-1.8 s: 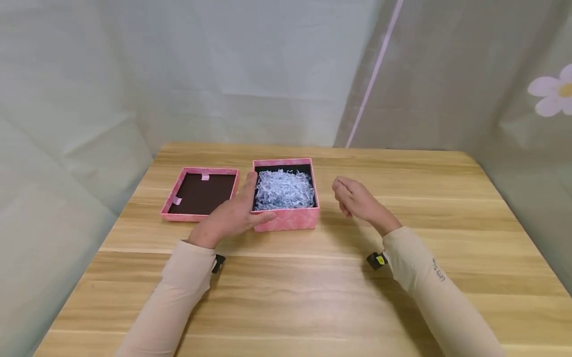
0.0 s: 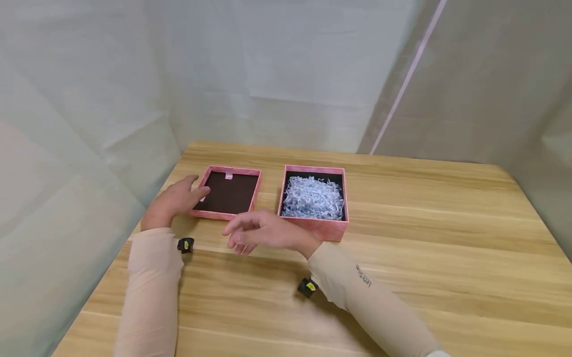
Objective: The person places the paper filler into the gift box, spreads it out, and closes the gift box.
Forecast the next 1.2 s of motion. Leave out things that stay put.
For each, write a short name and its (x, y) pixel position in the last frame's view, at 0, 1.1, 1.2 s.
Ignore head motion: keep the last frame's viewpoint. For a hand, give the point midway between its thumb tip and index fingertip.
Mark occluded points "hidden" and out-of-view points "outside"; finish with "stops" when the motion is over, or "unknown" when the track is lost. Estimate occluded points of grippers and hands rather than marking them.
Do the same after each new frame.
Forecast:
pink gift box lid: (227, 193) (220, 171) (221, 161)
left hand: (192, 182) (178, 171) (177, 161)
right hand: (218, 237) (236, 174) (242, 161)

